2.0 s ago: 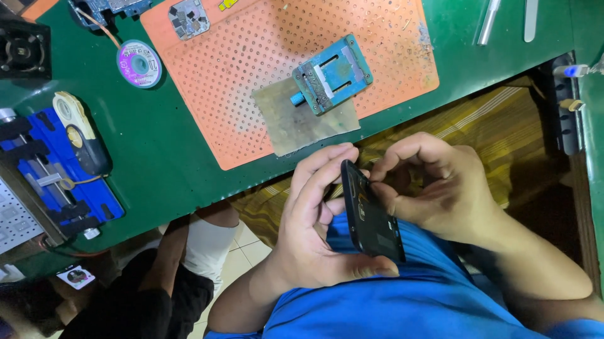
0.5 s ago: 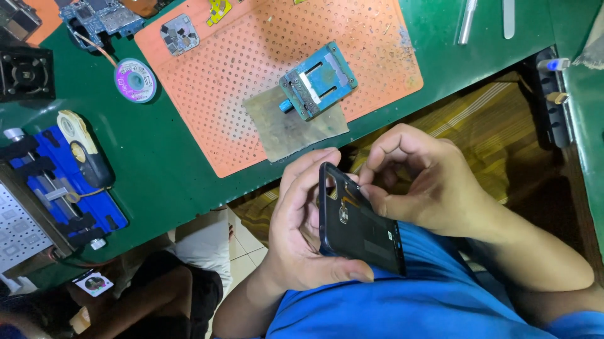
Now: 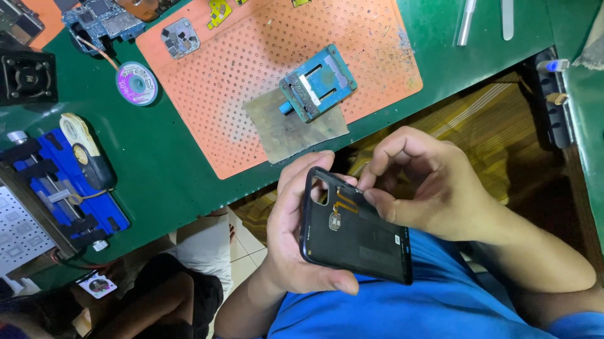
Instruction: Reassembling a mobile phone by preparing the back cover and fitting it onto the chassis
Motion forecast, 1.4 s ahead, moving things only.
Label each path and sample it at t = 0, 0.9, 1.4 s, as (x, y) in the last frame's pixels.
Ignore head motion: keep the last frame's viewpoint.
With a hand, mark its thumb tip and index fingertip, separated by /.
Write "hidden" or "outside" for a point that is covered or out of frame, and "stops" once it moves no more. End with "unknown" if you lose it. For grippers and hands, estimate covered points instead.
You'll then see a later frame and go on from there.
black phone back cover: (355, 227) (350, 252) (351, 255)
left hand: (354, 285)/(325, 162) (334, 297)/(316, 202) (336, 302)/(318, 207)
right hand: (375, 205)/(380, 176) (371, 223)/(372, 205) (376, 226)/(376, 210)

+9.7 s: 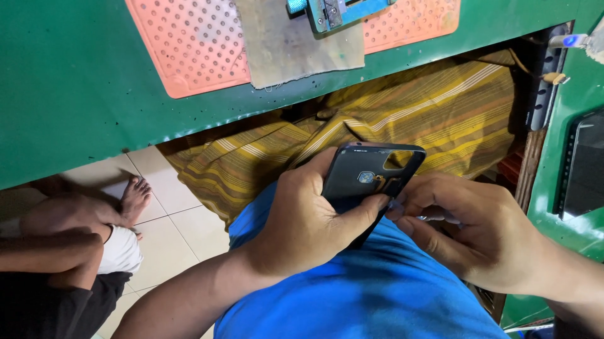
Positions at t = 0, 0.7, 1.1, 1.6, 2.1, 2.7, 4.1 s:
black phone back cover: (366, 192) (356, 188) (358, 197) (348, 205) (347, 198) (356, 197) (362, 216)
small piece of clear tape: (396, 202) (385, 201) (386, 217) (380, 227) (377, 220) (405, 196) (401, 220)
left hand: (378, 203)/(376, 161) (374, 193)/(367, 156) (383, 206)/(372, 175) (371, 214)/(348, 179) (371, 205)/(350, 171) (389, 197)/(374, 172) (386, 224)/(353, 180)
right hand: (408, 229)/(408, 221) (467, 281)/(432, 236) (406, 252)/(419, 200) (405, 249)/(414, 217) (405, 241)/(424, 198) (407, 218)/(427, 197) (414, 222)/(416, 213)

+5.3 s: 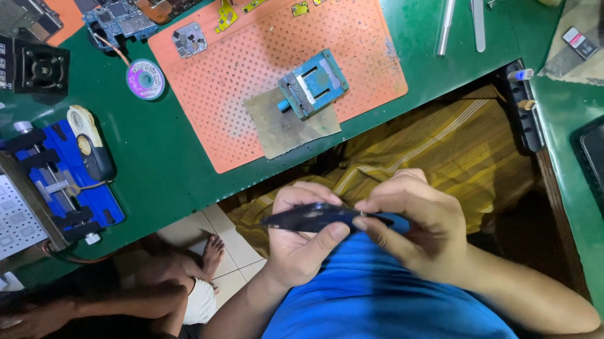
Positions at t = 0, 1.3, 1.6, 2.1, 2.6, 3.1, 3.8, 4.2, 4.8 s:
black phone back cover: (330, 220) (337, 210) (336, 211) (324, 200) (333, 216) (334, 219) (332, 219) (341, 211) (359, 208)
left hand: (340, 225)/(321, 199) (346, 216)/(331, 191) (346, 218)/(331, 193) (330, 203)/(304, 169) (339, 218)/(312, 192) (345, 219)/(319, 197) (342, 219)/(316, 199) (334, 217)/(299, 164) (325, 220)/(299, 157)
right hand: (361, 226)/(365, 209) (365, 197)/(370, 188) (362, 203)/(366, 188) (360, 202)/(363, 172) (365, 198)/(373, 190) (370, 198)/(378, 198) (365, 194)/(375, 196) (367, 197)/(366, 170) (387, 189)/(385, 176)

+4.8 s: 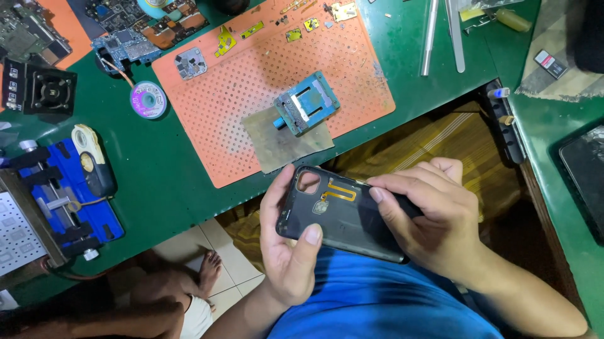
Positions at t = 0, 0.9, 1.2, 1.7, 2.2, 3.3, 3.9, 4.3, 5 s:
black phone back cover: (347, 217) (384, 245) (455, 220) (575, 145) outside outside outside outside outside
phone chassis with black screen and white battery: (581, 181) outside outside outside (573, 159) outside (570, 152) (588, 145) hidden
left hand: (316, 229)/(289, 170) (367, 228)/(373, 179) (463, 275)/(448, 147) (533, 179)/outside outside outside (584, 138)/(577, 125) (596, 120)/outside outside
right hand: (374, 197)/(371, 185) (570, 216)/outside (577, 215)/outside outside outside/(578, 149) outside outside outside outside

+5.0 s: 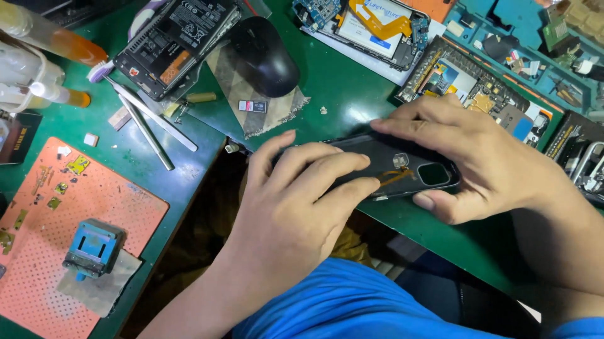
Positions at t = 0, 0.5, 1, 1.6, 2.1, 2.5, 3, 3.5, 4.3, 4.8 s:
black phone back cover: (377, 168) (362, 172) (351, 149) (357, 165) (342, 157) (344, 163) (346, 171) (356, 179) (347, 176) (348, 169)
left hand: (355, 201)/(372, 181) (365, 236)/(364, 189) (301, 169)/(299, 152) (330, 176)/(337, 143) (328, 161)/(345, 157) (334, 159)/(348, 157) (330, 166)/(345, 165) (349, 184)/(348, 150) (345, 178)/(346, 151) (332, 169)/(350, 147)
right hand: (423, 199)/(382, 127) (405, 213)/(379, 130) (399, 161)/(410, 82) (414, 141)/(404, 106) (411, 177)/(394, 163) (417, 184)/(388, 194) (414, 199)/(396, 200) (401, 157)/(392, 149) (379, 152)/(372, 143) (374, 152)/(369, 141)

